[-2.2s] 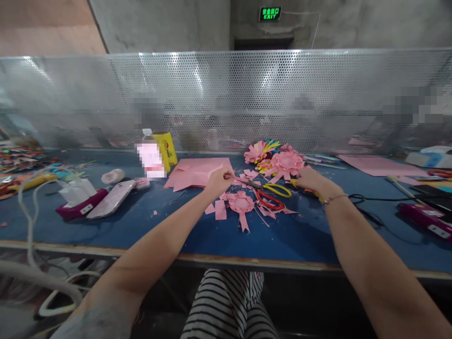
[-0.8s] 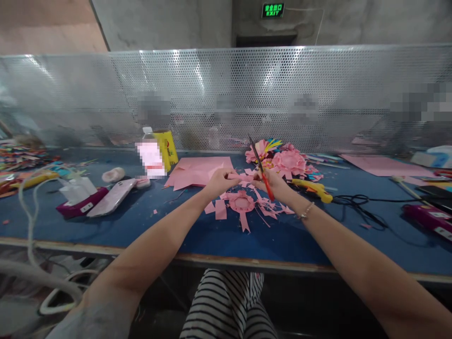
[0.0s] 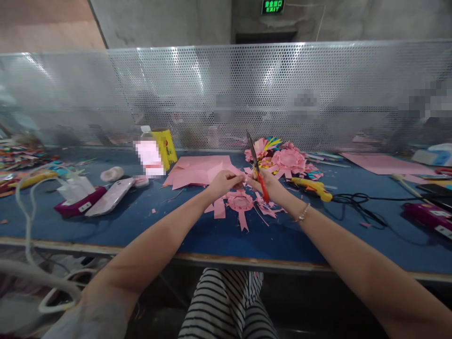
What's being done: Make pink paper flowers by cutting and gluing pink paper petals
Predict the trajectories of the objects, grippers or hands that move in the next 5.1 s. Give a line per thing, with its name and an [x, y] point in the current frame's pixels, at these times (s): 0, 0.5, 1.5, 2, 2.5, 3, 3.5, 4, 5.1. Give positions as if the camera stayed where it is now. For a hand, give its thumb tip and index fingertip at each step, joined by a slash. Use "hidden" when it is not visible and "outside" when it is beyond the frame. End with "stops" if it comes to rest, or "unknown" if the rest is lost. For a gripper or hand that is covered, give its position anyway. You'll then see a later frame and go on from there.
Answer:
red and yellow scissors: [260, 176] [262, 189] [259, 187] [256, 185] [256, 185] [256, 185] [255, 184] [255, 184] [259, 186]
small pink paper strip: [240, 176] [223, 160] stops
left hand: [244, 176]/[243, 183] [230, 160]/[233, 169] [229, 159]/[235, 166] [231, 160]/[235, 170] [232, 160]/[236, 170] [232, 160]/[236, 170] [231, 159]/[235, 168] [227, 158]/[227, 165] [228, 160]/[225, 168]
right hand: [245, 181]/[256, 179] [246, 182]/[256, 183] [245, 184]/[249, 186] [245, 186]/[251, 188] [244, 185]/[252, 189] [244, 188]/[252, 189] [243, 187]/[252, 189] [243, 186]/[253, 191] [250, 182]/[257, 192]

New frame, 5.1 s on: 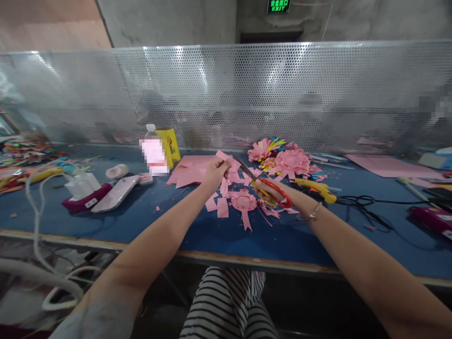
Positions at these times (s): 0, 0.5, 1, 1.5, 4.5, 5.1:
left hand: [233, 160]/[229, 167] [233, 160]/[229, 167] [233, 160]/[229, 167] [233, 160]/[228, 167] [224, 165]/[225, 160] [223, 159]/[223, 163]

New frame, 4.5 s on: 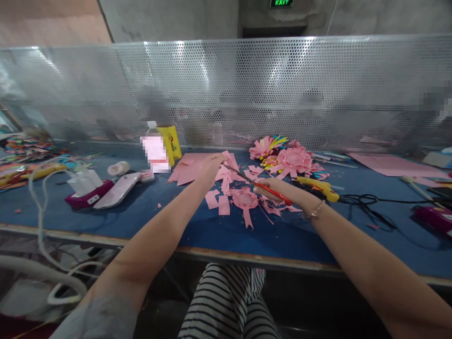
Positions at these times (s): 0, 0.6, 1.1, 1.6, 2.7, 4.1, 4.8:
red and yellow scissors: [260, 186] [262, 187] [271, 180] [271, 190] [273, 193] stops
small pink paper strip: [228, 160] [227, 160] [221, 155] [240, 170] [243, 169] [255, 178] [254, 177]
left hand: [224, 163]/[226, 158] [224, 157]/[224, 160] [221, 152]/[222, 159] [241, 172]/[237, 174] [246, 172]/[240, 174] [249, 187]/[250, 187] [246, 186]/[248, 187]
right hand: [252, 190]/[262, 195] [254, 190]/[260, 196] [270, 181]/[274, 173] [263, 183]/[263, 178] [274, 172]/[274, 176] [255, 177]/[263, 181] [254, 178]/[262, 182]

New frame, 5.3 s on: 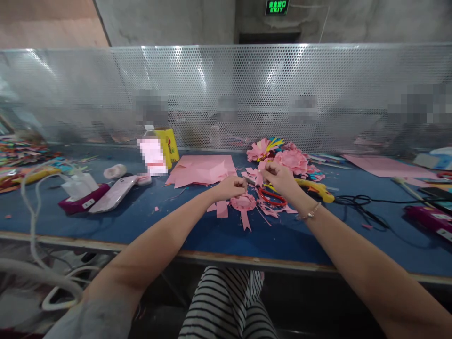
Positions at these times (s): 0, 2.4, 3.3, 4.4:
yellow glue gun: [318, 189] hidden [265, 169] [265, 168]
small pink paper strip: [258, 175] [241, 175] [239, 177] [237, 177]
left hand: [242, 193]/[244, 194] [236, 174]/[233, 178] stops

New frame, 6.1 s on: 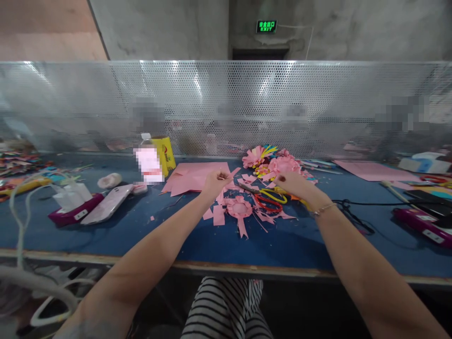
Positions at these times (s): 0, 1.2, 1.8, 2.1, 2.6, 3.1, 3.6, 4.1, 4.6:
small pink paper strip: [234, 174] [245, 184] [251, 177] [250, 180] hidden hidden hidden hidden hidden
pink paper rosette with ribbon tail: [239, 208] [241, 206] [232, 179] [234, 181] [234, 182] [234, 182] [235, 180] stops
left hand: [233, 179]/[229, 179] [236, 198]/[237, 195] [230, 172]/[226, 168] [229, 173]/[228, 166] [230, 174]/[228, 168] [230, 174]/[228, 168] [231, 173]/[228, 165] [230, 170]/[225, 164] [236, 175]/[228, 163]

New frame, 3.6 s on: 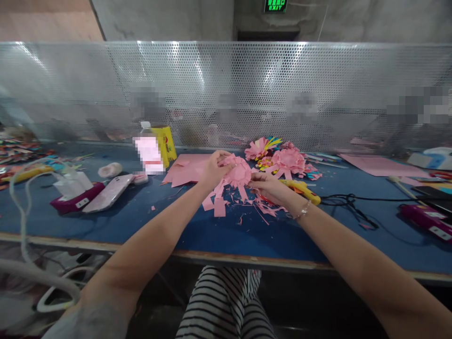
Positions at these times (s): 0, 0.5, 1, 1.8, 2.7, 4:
left hand: [234, 164]/[230, 156] [232, 161]/[228, 154] [238, 167]/[231, 154] [235, 165]/[229, 161] [235, 168]/[229, 166] [232, 170]/[233, 173]
right hand: [248, 185]/[251, 183] [246, 189]/[244, 178] [249, 185]/[244, 181] [262, 180]/[252, 162] [262, 176]/[252, 168] [257, 187]/[246, 180]

